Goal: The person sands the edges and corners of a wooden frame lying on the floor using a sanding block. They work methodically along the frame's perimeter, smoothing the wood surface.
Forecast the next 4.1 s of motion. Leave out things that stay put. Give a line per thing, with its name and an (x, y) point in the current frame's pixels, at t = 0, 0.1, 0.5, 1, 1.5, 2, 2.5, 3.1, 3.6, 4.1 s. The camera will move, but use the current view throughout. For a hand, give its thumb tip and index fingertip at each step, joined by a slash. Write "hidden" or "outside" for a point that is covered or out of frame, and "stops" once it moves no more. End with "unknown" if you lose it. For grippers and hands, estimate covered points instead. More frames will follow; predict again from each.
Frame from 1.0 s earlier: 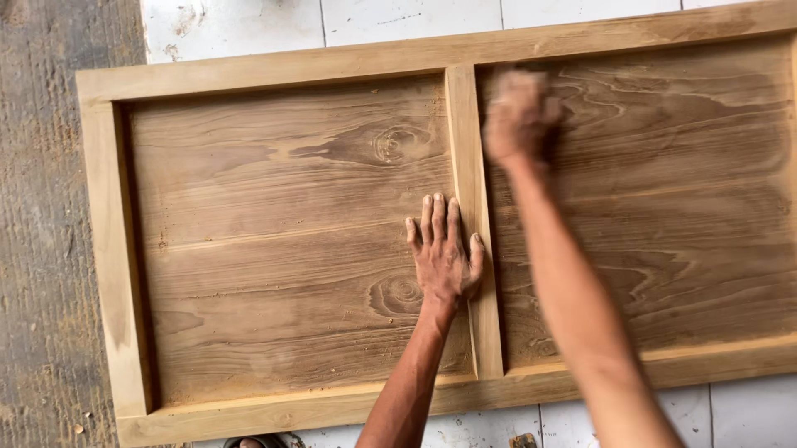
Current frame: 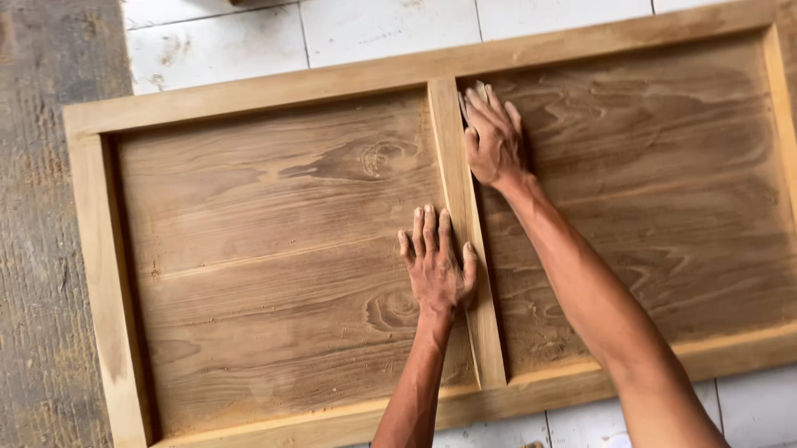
small folded sandpaper block: (476, 105) (531, 99) (479, 122) (505, 128) (577, 109) (709, 169) (724, 179) (678, 192) (742, 204) (723, 268)
right hand: (469, 130)/(465, 96) (524, 113)/(510, 87) (473, 146)/(468, 116) (526, 126)/(534, 92) (560, 129)/(568, 101) (687, 186)/(713, 143) (713, 191)/(725, 165) (654, 192)/(659, 185) (722, 211)/(741, 191) (694, 279)/(720, 263)

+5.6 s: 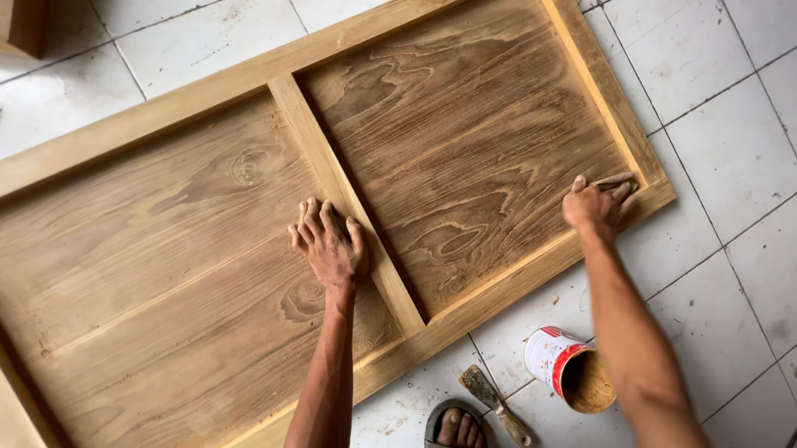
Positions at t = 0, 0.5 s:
small folded sandpaper block: (615, 185) (536, 178)
right hand: (576, 180)/(600, 196) (524, 200)/(537, 181)

